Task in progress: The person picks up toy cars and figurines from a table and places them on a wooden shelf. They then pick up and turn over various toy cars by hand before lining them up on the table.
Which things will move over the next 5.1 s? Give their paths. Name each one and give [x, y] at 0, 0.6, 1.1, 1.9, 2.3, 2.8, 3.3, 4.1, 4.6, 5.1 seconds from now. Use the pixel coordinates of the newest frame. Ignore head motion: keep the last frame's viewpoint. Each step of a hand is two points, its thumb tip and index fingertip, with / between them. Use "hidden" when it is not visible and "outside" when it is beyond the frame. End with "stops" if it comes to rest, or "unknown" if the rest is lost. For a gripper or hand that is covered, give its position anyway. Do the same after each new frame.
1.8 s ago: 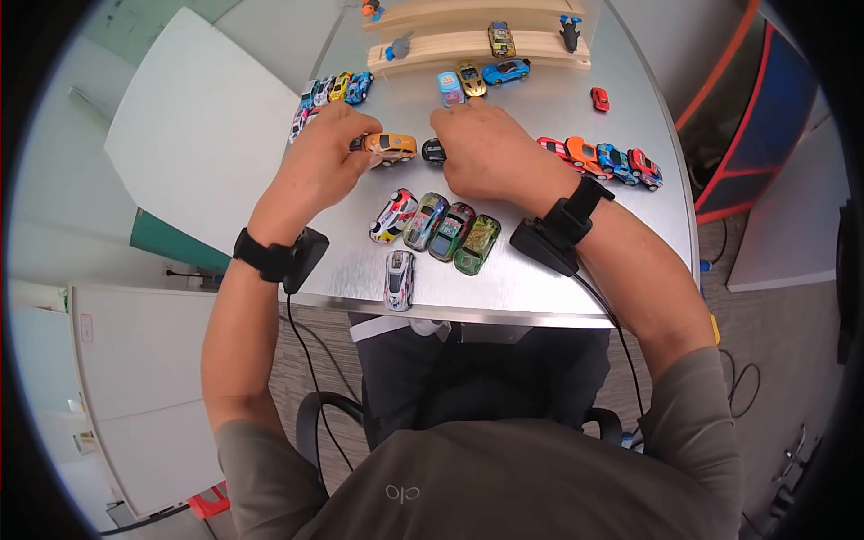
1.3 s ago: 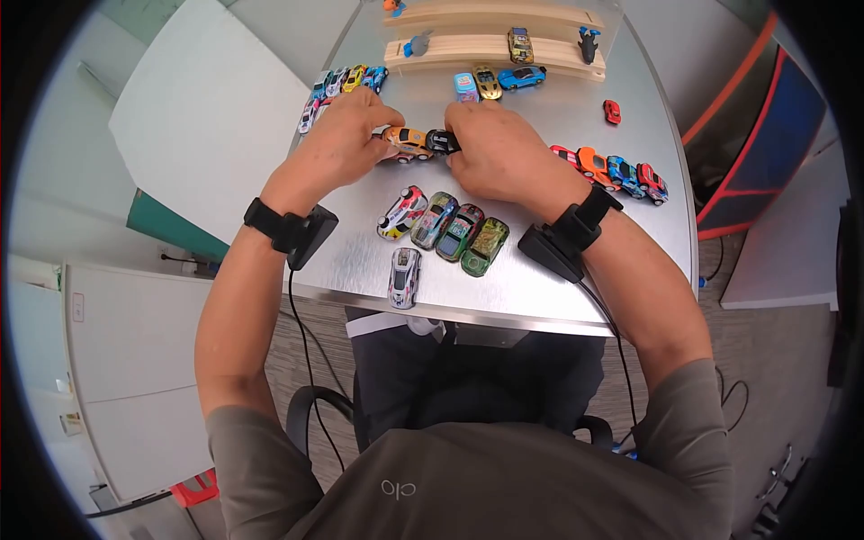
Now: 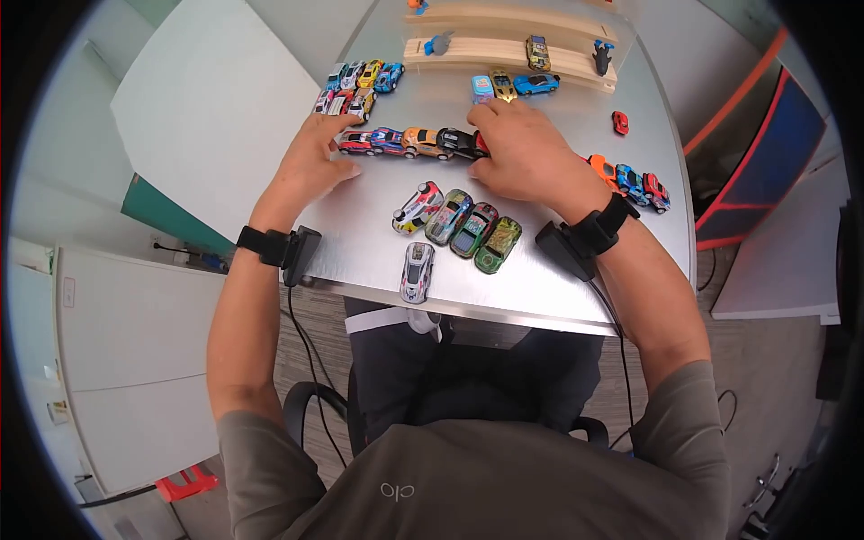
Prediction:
red toy sedan: [481, 143] [501, 150] stops
right hand: [481, 162]/[482, 129] [558, 168]/[564, 123] [557, 180]/[555, 142] [546, 177]/[547, 153] [545, 178]/[547, 152] [544, 178]/[549, 155] [545, 180]/[549, 152] [582, 183]/[582, 161] [577, 187]/[582, 152] [610, 198]/[620, 146]

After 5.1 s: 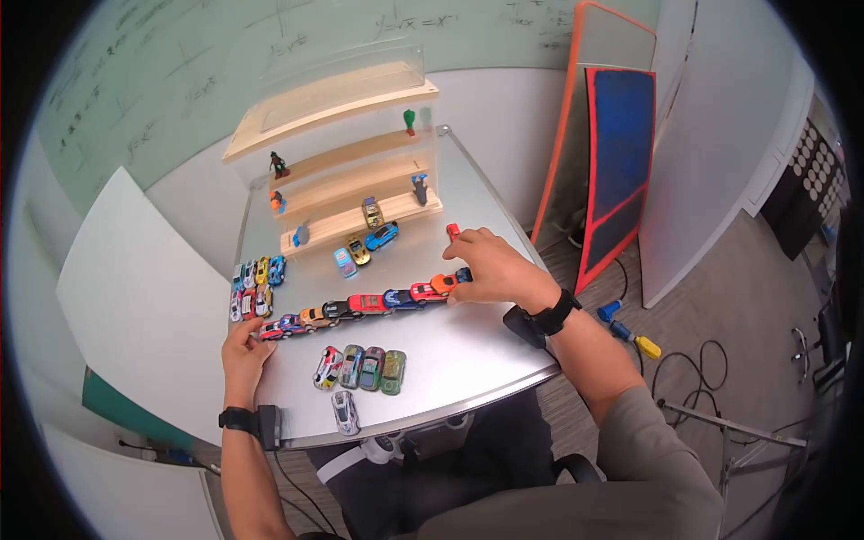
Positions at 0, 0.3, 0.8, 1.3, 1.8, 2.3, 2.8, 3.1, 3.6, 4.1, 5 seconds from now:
right hand: [457, 299]/[450, 256] [469, 298]/[461, 254] [476, 297]/[465, 263] [478, 292]/[470, 271] [481, 290]/[471, 271] [480, 289]/[474, 272] [479, 290]/[472, 272] [475, 290]/[470, 268] [466, 286]/[469, 267] [464, 283]/[469, 266] [462, 268]/[469, 264]

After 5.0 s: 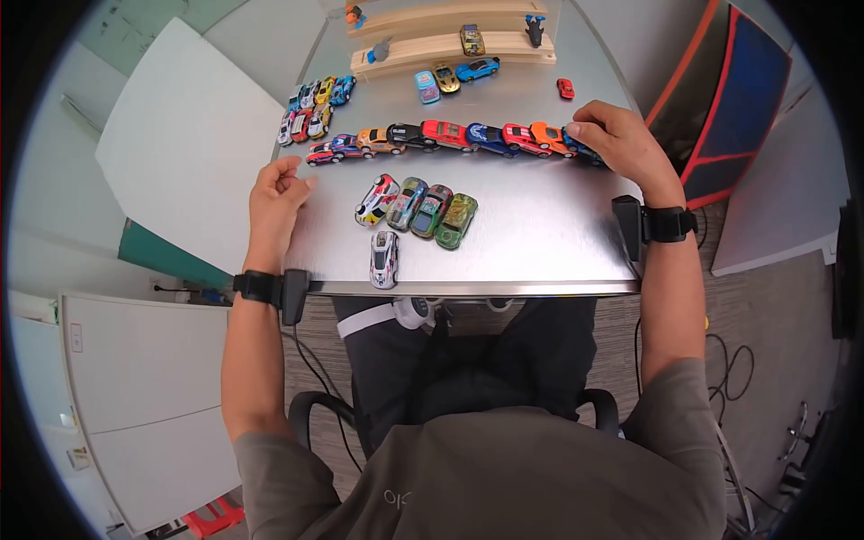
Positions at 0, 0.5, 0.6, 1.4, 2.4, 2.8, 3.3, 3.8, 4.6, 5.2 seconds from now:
red and blue striped toy car: [321, 155] [321, 155] [321, 155] [321, 155] [321, 155] [321, 155] [321, 155] [321, 155] [282, 160] [286, 157]
blue toy race car with red and white markings: [346, 146] [346, 146] [346, 146] [346, 146] [346, 146] [346, 146] [346, 146] [346, 146] [346, 146] [310, 153]
white, red and yellow toy car: [377, 198] [378, 197] [377, 195] [362, 206] hidden hidden hidden hidden [352, 216] [352, 216]
gray-blue graffiti toy car: [406, 202] [406, 202] [406, 202] [406, 202] [418, 187] [421, 186] [419, 184] [415, 189] stops
left hand: [313, 184]/[303, 161] [371, 225]/[370, 186] [372, 220]/[371, 185] [352, 218]/[351, 190] [409, 210]/[394, 195] [411, 211]/[396, 192] [400, 207]/[394, 184] [397, 207]/[393, 182] [290, 175]/[286, 140] [297, 168]/[298, 142]

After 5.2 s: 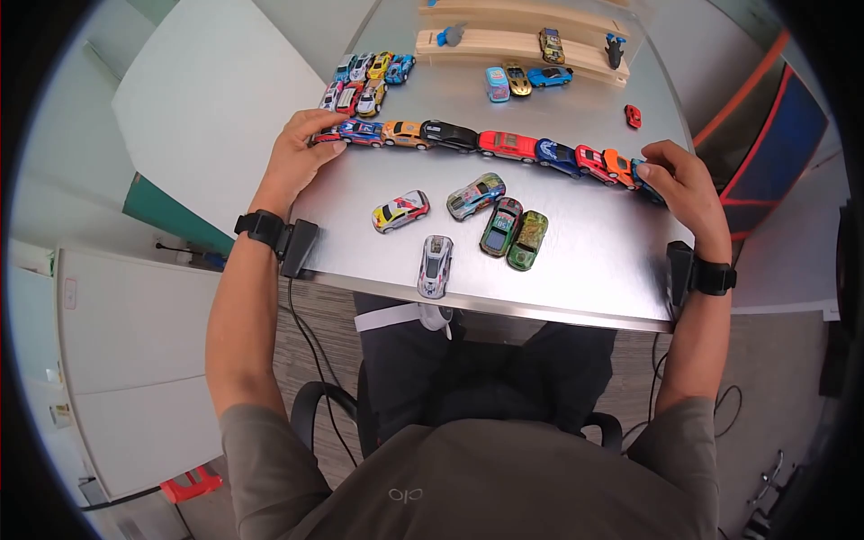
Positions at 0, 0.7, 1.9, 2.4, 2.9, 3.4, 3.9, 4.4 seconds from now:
red and blue striped toy car: [329, 132] [330, 133] [347, 132] [354, 132] stops
blue toy race car with red and white markings: [360, 132] [364, 131] [372, 130] [383, 131] stops
red toy sedan: [508, 144] [508, 144] [508, 144] [508, 144] [508, 144] [508, 144] [493, 141] [488, 131]
right hand: [643, 164]/[648, 155] [643, 164]/[648, 156] [642, 164]/[649, 156] [641, 164]/[648, 157] [637, 165]/[646, 155] [539, 160]/[549, 124] [508, 150]/[511, 134] [499, 145]/[505, 128]

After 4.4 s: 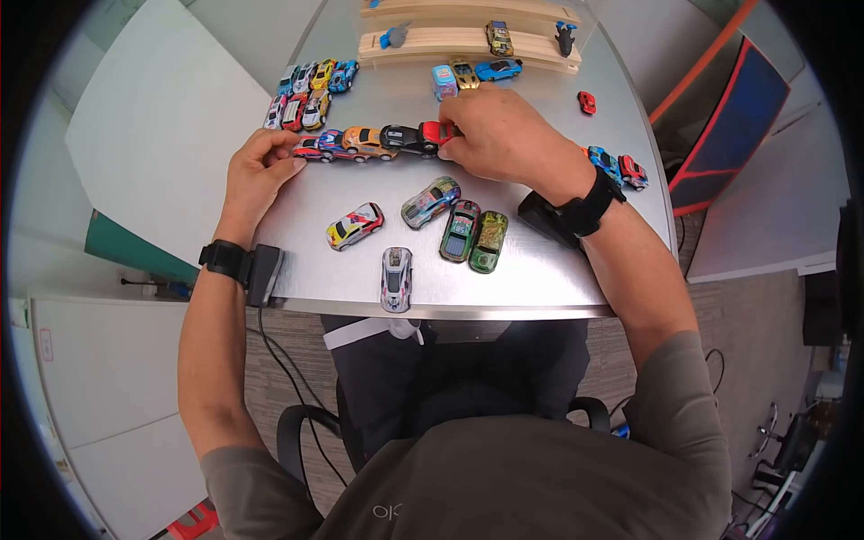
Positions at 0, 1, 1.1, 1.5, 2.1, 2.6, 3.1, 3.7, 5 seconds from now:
red and blue striped toy car: [308, 148] [310, 149] [310, 148] [310, 149] [316, 149] [307, 148] [285, 150] stops
blue toy race car with red and white markings: [333, 143] [333, 143] [333, 143] [333, 143] [333, 143] [333, 143] [333, 143] [313, 146] [317, 149]
red toy sedan: [439, 132] [451, 136] [451, 136] [451, 136] [468, 142] stops
white, red and yellow toy car: [355, 225] [355, 225] [355, 225] [355, 225] [355, 225] [355, 225] [355, 225] [355, 225] [282, 130]
left hand: [300, 162]/[298, 142] [301, 163]/[300, 142] [298, 163]/[300, 141] [298, 163]/[301, 139] [303, 165]/[305, 141] [295, 163]/[296, 134] [269, 182]/[268, 149] [288, 165]/[288, 129] [266, 144]/[283, 117]
right hand: [452, 146]/[456, 127] [522, 169]/[518, 143] [527, 166]/[521, 143] [531, 165]/[526, 143] [525, 156]/[527, 135] [526, 157]/[529, 129] [546, 140]/[553, 114] [546, 139]/[553, 114] [556, 136]/[555, 113]

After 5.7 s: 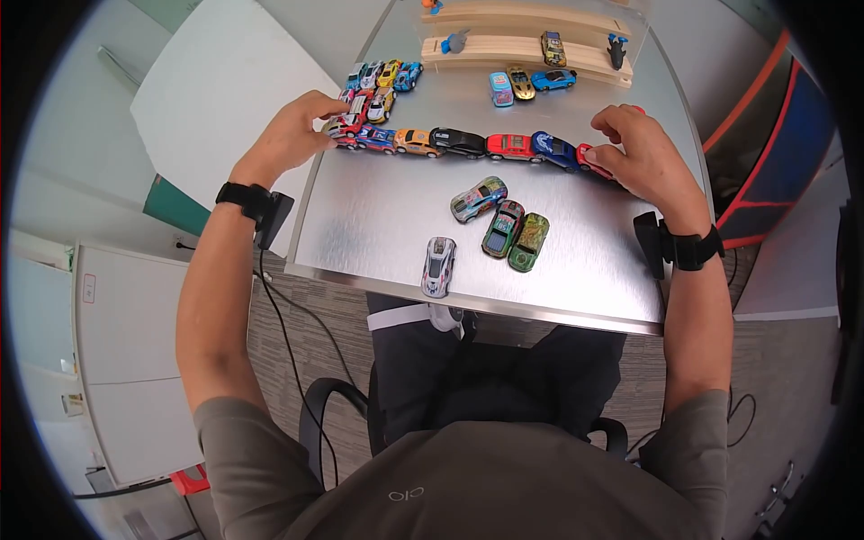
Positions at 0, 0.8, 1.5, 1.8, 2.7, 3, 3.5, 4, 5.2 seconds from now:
silver-white toy race car: [439, 267] [439, 267] [439, 267] [443, 257] [397, 206] [380, 124] [384, 127] [381, 129] hidden
gray-blue graffiti toy car: [478, 198] [478, 198] [478, 198] [478, 198] [478, 198] [478, 198] [478, 198] [478, 198] [440, 134]
left hand: [325, 141]/[346, 110] [333, 138]/[350, 114] [340, 154]/[339, 126] [447, 275]/[439, 230] [375, 214]/[394, 187] [363, 135]/[379, 108] [370, 138]/[387, 114] [355, 129]/[372, 99] [420, 148]/[429, 121]

